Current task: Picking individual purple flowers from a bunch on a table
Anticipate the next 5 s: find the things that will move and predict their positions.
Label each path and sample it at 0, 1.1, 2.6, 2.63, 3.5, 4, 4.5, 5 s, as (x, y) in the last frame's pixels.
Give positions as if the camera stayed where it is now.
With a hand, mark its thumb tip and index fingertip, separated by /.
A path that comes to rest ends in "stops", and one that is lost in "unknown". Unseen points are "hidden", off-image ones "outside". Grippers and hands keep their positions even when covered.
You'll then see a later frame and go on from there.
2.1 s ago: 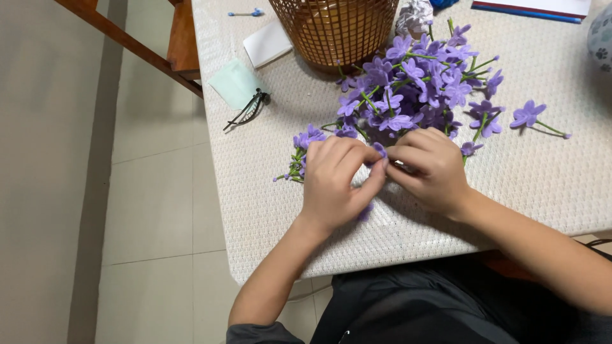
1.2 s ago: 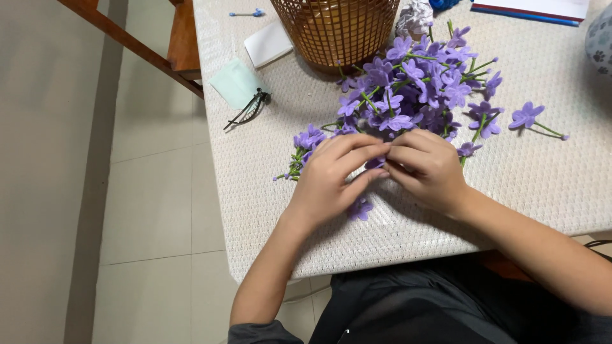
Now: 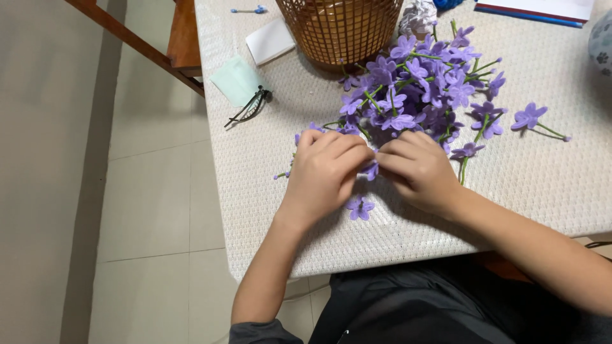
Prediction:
purple flower with green stem: (371, 167) (382, 154) (380, 159) (382, 159) (373, 164) (327, 135) (366, 152) (289, 143)
left hand: (361, 159)/(370, 157) (384, 168)/(381, 155) (381, 160)/(381, 159) (380, 158)/(381, 154) (383, 174)/(383, 156) (342, 142)/(331, 108) (372, 162)/(366, 119) (288, 146)/(292, 122)
right hand: (383, 161)/(376, 163) (390, 154)/(384, 153) (383, 158)/(377, 156) (383, 157)/(378, 154) (374, 165)/(376, 169) (355, 212)/(352, 196) (375, 178)/(373, 155) (366, 206)/(363, 201)

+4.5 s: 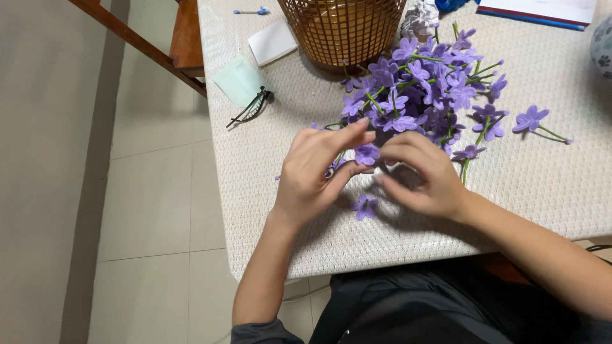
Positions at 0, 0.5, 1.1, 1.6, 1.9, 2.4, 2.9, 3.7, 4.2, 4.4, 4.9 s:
purple flower with green stem: (366, 154) (290, 145) hidden hidden hidden hidden hidden hidden hidden hidden hidden
purple flower with green stem: (364, 206) (358, 202) (384, 158) (387, 151) (382, 157) (383, 159) (382, 163) (382, 165) (383, 167) (378, 160) (375, 157)
left hand: (373, 164)/(367, 121) (289, 147)/(293, 124) (382, 184)/(383, 161) (386, 163)/(384, 163) (387, 166)/(386, 176) (372, 153)/(368, 160) (363, 153)/(365, 165) (363, 147)/(365, 152) (379, 164)/(368, 177) (369, 146)/(370, 145) (376, 168)/(373, 169)
right hand: (376, 179)/(373, 157) (366, 207)/(363, 202) (385, 163)/(382, 151) (387, 159)/(393, 148) (384, 161)/(388, 155) (385, 157)/(388, 156) (388, 156)/(386, 157) (386, 164)/(384, 159) (379, 169)/(377, 166) (383, 161)/(384, 153) (381, 159)/(382, 156)

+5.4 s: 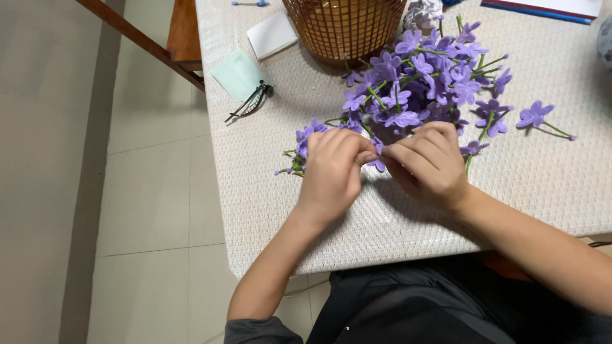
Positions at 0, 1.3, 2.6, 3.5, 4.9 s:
purple flower with green stem: (378, 157) (392, 161) (389, 160) (388, 161) (382, 153)
left hand: (375, 150)/(372, 156) (384, 159)/(381, 156) (380, 160)/(385, 142) (378, 161)/(391, 144) (390, 168)/(381, 164)
right hand: (385, 150)/(387, 150) (394, 154)/(392, 150) (391, 160)/(379, 167) (389, 162)/(372, 165) (381, 165)/(376, 152)

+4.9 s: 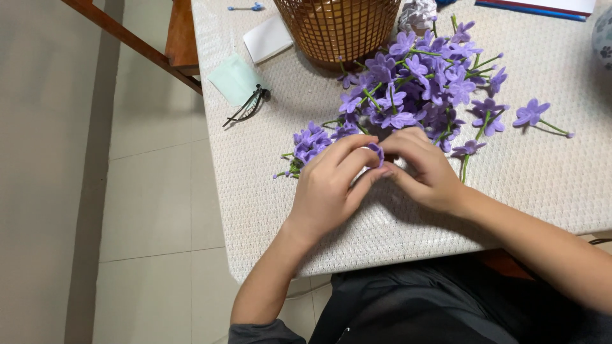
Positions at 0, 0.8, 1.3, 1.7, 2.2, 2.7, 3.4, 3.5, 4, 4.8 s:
purple flower with green stem: (377, 155) (377, 166) (365, 153) (285, 141) (296, 143) stops
purple flower with green stem: hidden hidden (383, 175) (381, 168) (393, 158) (396, 145) (382, 156) (385, 152) (392, 158) (388, 155)
left hand: (386, 170)/(376, 165) (375, 155)/(375, 155) (376, 160)/(376, 138) (283, 137)/(285, 113) (382, 181)/(384, 152) (385, 162)/(375, 145) (370, 154)/(369, 164) (368, 150)/(371, 157) (387, 163)/(385, 156) (376, 154)/(372, 166)
right hand: (377, 166)/(372, 153) (385, 158)/(378, 161) (379, 156)/(372, 150) (391, 174)/(387, 164) (399, 163)/(405, 151) (398, 154)/(403, 142) (392, 152)/(393, 146) (400, 148)/(402, 141) (396, 151)/(397, 157) (392, 157)/(392, 154)

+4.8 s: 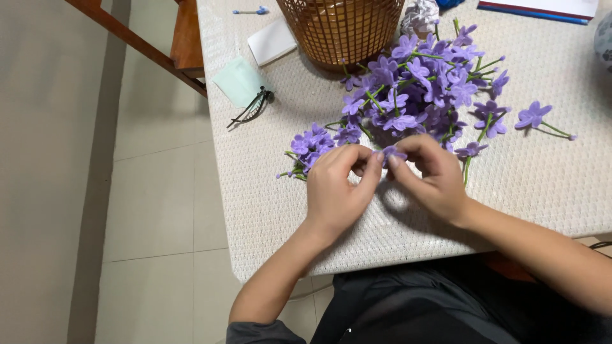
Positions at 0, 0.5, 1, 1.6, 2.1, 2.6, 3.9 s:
purple flower with green stem: (391, 155) (382, 160) (389, 162) (384, 169) (384, 152) (382, 162) (378, 162)
left hand: (379, 154)/(374, 166) (364, 150)/(366, 160) (383, 157)/(379, 150) (382, 155)/(380, 151) (376, 154)/(374, 142) (385, 172)/(374, 174) (375, 155)/(378, 151)
right hand: (394, 157)/(395, 154) (386, 159)/(390, 155) (384, 166)/(381, 159) (383, 168)/(381, 165) (380, 165)/(384, 162) (380, 169)/(389, 170) (380, 170)/(393, 176)

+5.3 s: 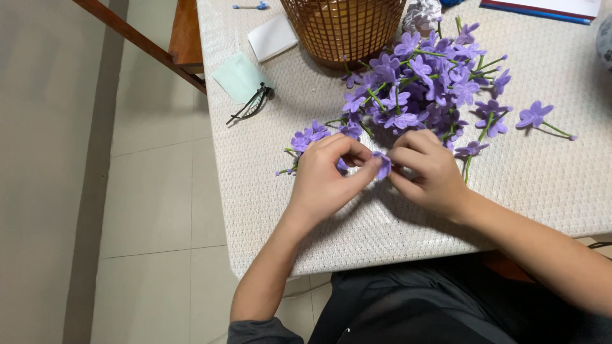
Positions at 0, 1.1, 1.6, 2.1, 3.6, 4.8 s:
purple flower with green stem: (382, 165) (370, 158) (360, 169) (307, 132) (300, 138) (300, 138)
purple flower with green stem: (402, 120) (402, 120) (402, 120) (400, 121) (395, 150) (384, 154)
left hand: (378, 162)/(370, 160) (385, 177)/(378, 136) (374, 182)/(376, 164) (314, 140)/(314, 111) (381, 160)/(376, 165) (376, 147)/(369, 154)
right hand: (383, 166)/(391, 167) (379, 167)/(381, 162) (374, 175)/(377, 173) (393, 132)/(395, 115) (395, 160)/(397, 145) (390, 155)/(388, 151)

